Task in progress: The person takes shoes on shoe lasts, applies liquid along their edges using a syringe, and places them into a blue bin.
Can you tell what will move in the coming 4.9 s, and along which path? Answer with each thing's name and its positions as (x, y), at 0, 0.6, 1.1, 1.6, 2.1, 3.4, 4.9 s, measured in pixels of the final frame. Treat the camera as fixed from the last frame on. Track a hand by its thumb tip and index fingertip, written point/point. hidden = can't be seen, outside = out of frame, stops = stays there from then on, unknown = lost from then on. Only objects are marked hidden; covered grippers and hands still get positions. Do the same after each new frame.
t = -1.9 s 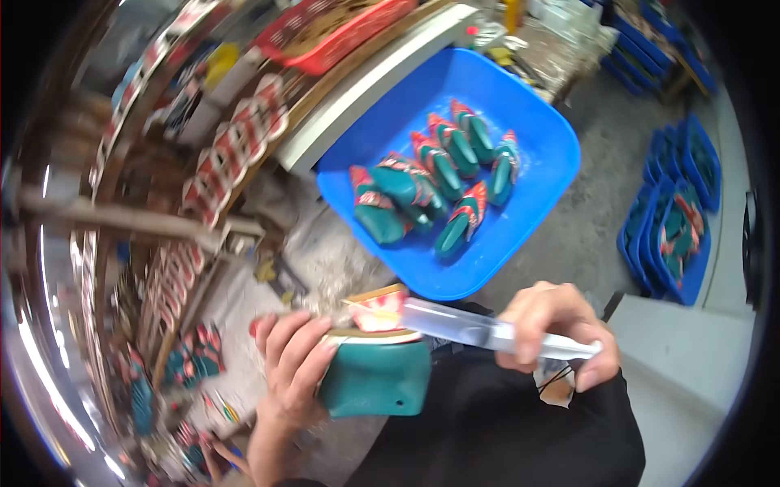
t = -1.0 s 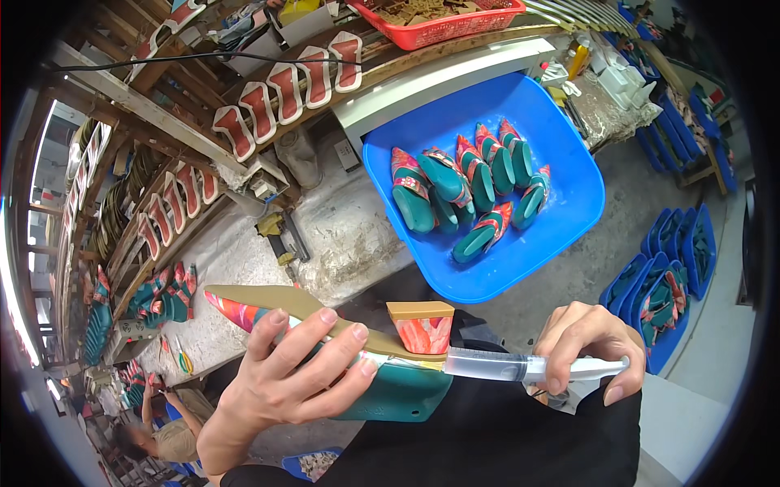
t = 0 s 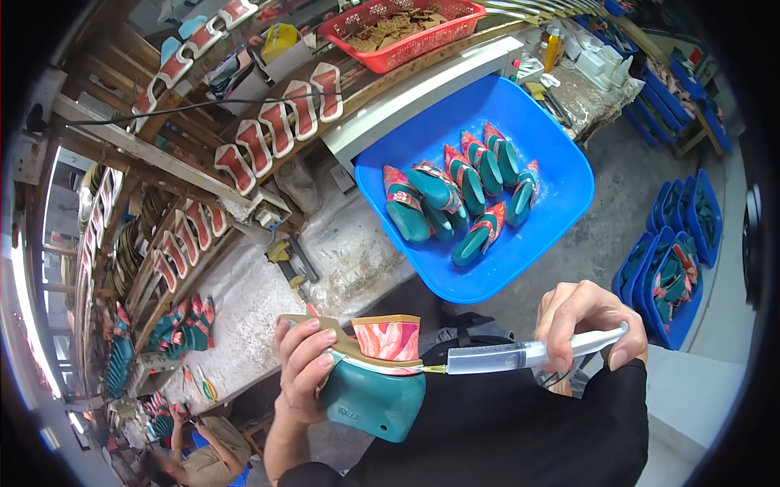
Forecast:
clear plastic syringe: (526, 354) (504, 367) (471, 342) (470, 341) (485, 347) (499, 348) (518, 337)
floral heeled shoe on green last: (366, 371) (343, 352) (347, 329) (346, 332) (339, 326) (316, 301) (308, 301)
left hand: (347, 372)/(328, 358) (390, 375)/(379, 346) (385, 384)/(354, 296) (363, 378)/(350, 289) (347, 370)/(344, 279) (318, 341)/(298, 272) (277, 312)/(281, 283)
right hand: (621, 366)/(561, 366) (599, 396)/(540, 387) (561, 390)/(499, 362) (554, 389)/(496, 357) (567, 389)/(512, 365) (572, 389)/(519, 368) (593, 381)/(545, 351)

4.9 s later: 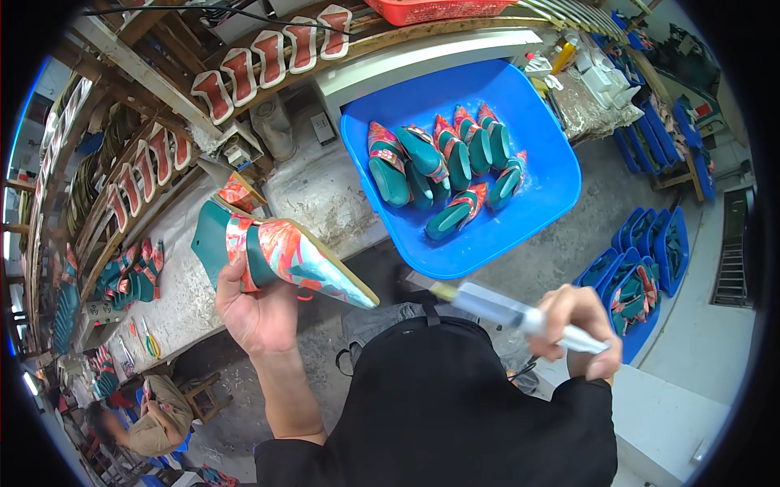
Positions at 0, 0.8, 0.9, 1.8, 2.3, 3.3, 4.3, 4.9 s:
clear plastic syringe: (524, 318) (459, 256) (454, 255) (465, 245) (472, 166) (493, 315) (489, 311) (484, 317)
floral heeled shoe on green last: (274, 250) (319, 254) (320, 256) (320, 262) (399, 251) (361, 267) (356, 263) (344, 262)
left hand: (237, 258)/(245, 225) (285, 260)/(300, 226) (286, 259)/(301, 226) (289, 265)/(305, 235) (371, 293)/(405, 279) (387, 315)/(325, 204) (393, 308)/(315, 196) (386, 302)/(290, 194)
right hand: (597, 372)/(554, 335) (401, 320)/(441, 291) (397, 319)/(435, 288) (396, 324)/(453, 266) (412, 227)/(453, 165) (522, 397)/(498, 364) (540, 393)/(506, 349) (544, 390)/(505, 350)

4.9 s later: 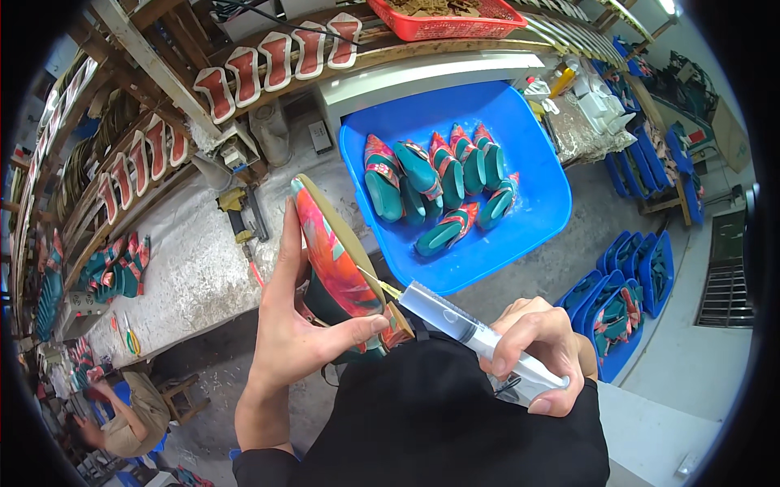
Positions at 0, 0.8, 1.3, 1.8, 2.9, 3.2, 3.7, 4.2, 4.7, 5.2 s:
clear plastic syringe: (479, 337) (474, 333) (465, 339) (461, 338) (491, 339) (520, 305) (545, 294) (537, 252) (278, 231) (147, 275)
floral heeled shoe on green last: (344, 278) (345, 277) (342, 289) (340, 288) (357, 256) (403, 215) (429, 175) (439, 163) stops
left hand: (384, 320)/(292, 205) (372, 298)/(298, 191) (347, 279)/(299, 196) (334, 269)/(295, 197) (355, 229)/(318, 166) (410, 183)/(372, 133) (454, 164)/(439, 159) (410, 167)/(413, 142) (192, 273)/(191, 267) (129, 271)/(146, 265)
right hand: (534, 407)/(499, 369) (533, 400)/(495, 363) (527, 403)/(487, 365) (525, 400)/(482, 363) (560, 384)/(512, 352) (580, 354)/(527, 314) (573, 339)/(551, 298) (550, 316)/(546, 258) (305, 299)/(303, 224) (137, 339)/(158, 270)

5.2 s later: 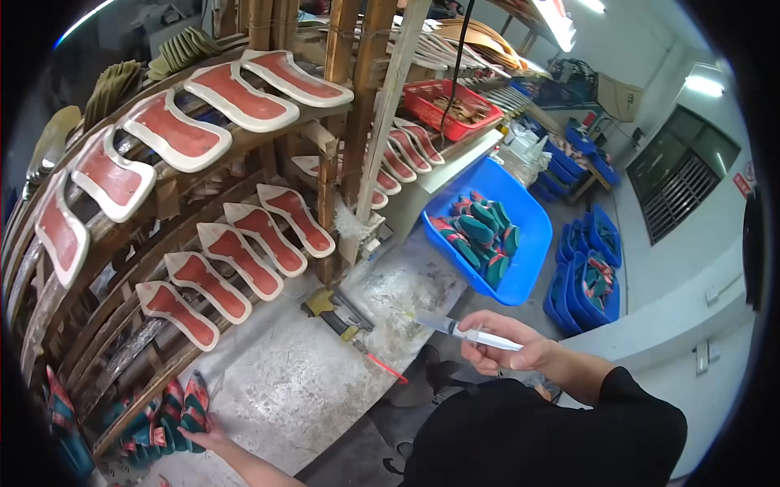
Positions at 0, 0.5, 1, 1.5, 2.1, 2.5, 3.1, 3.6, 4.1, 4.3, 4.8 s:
clear plastic syringe: (459, 331) (495, 310) (554, 247) (585, 212) (597, 221) (609, 240) (608, 243) (604, 245) (610, 247) stops
floral heeled shoe on green last: (194, 414) (238, 426) (386, 361) (530, 241) (566, 240) (593, 223) (598, 224) (586, 234) (586, 260) (585, 268) (583, 268)
left hand: (175, 423)/(190, 411) (221, 452)/(222, 429) (379, 377)/(357, 360) (530, 281)/(513, 248) (555, 255)/(552, 231) (574, 251)/(574, 240) (580, 262)/(582, 252) (565, 269)/(569, 257) (554, 282)/(555, 264) (552, 287)/(549, 271) (559, 294)/(546, 270)
right hand: (520, 364)/(460, 324) (546, 344)/(498, 307) (585, 271)/(546, 250) (610, 238)/(586, 218) (621, 241)/(602, 227) (634, 239)/(621, 240) (633, 238)/(619, 243) (629, 239)/(617, 244) (633, 241)/(622, 245) (633, 243)/(623, 247) (636, 240)/(627, 241)

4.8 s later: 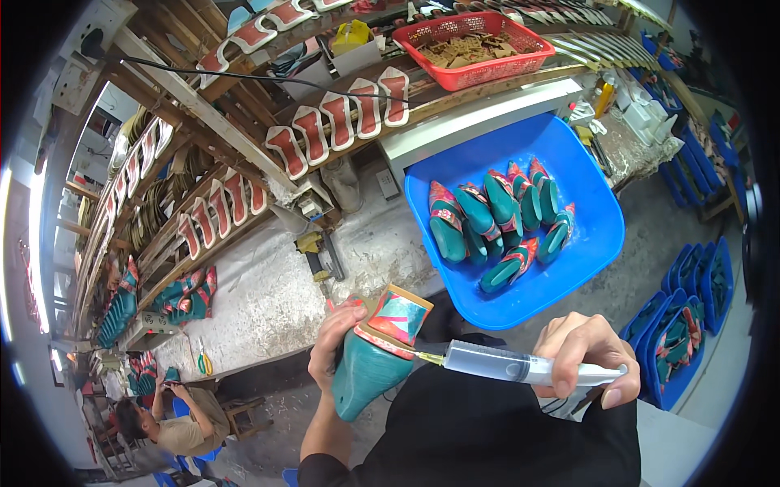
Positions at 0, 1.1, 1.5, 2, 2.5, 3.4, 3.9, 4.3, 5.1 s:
clear plastic syringe: (529, 369) (516, 356) (510, 348) (507, 343) (503, 347) (506, 357) (508, 360) (500, 355) (508, 356)
floral heeled shoe on green last: (375, 353) (373, 341) (372, 325) (372, 313) (372, 308) (352, 300) (335, 294) (339, 290) (331, 281)
left hand: (401, 358)/(357, 314) (395, 361)/(359, 312) (412, 360)/(381, 309) (407, 363)/(382, 306) (392, 353)/(374, 295) (351, 336)/(349, 278) (316, 313)/(323, 272) (293, 293)/(309, 264) (280, 274)/(292, 254)
right hand: (614, 401)/(564, 390) (594, 394)/(543, 379) (583, 397)/(535, 374) (574, 396)/(529, 367) (569, 397)/(526, 369) (575, 399)/(531, 377) (576, 402)/(530, 381) (566, 397)/(522, 375) (569, 397)/(529, 374)

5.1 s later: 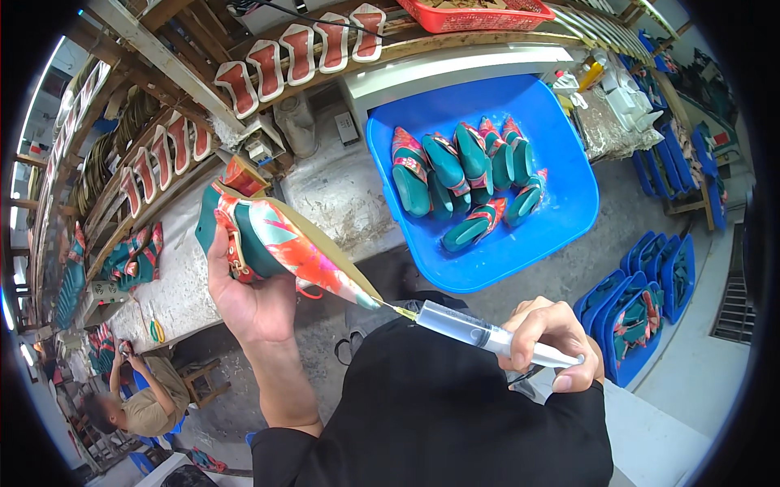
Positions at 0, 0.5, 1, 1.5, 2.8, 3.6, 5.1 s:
clear plastic syringe: (494, 338) (523, 322) (553, 259) (467, 268) (206, 340) (323, 199) (275, 259)
floral heeled shoe on green last: (278, 237) (265, 243) (274, 247) (229, 277) (197, 356) (208, 283) (260, 268)
left hand: (217, 231)/(232, 204) (211, 236)/(224, 212) (267, 282)/(277, 230) (246, 325)/(224, 256) (222, 379)/(216, 315) (220, 311)/(208, 277) (234, 264)/(255, 246)
right hand: (560, 389)/(520, 363) (588, 383)/(543, 345) (589, 362)/(568, 277) (513, 396)/(485, 289) (245, 427)/(189, 385) (311, 253)/(317, 206) (256, 320)/(257, 265)

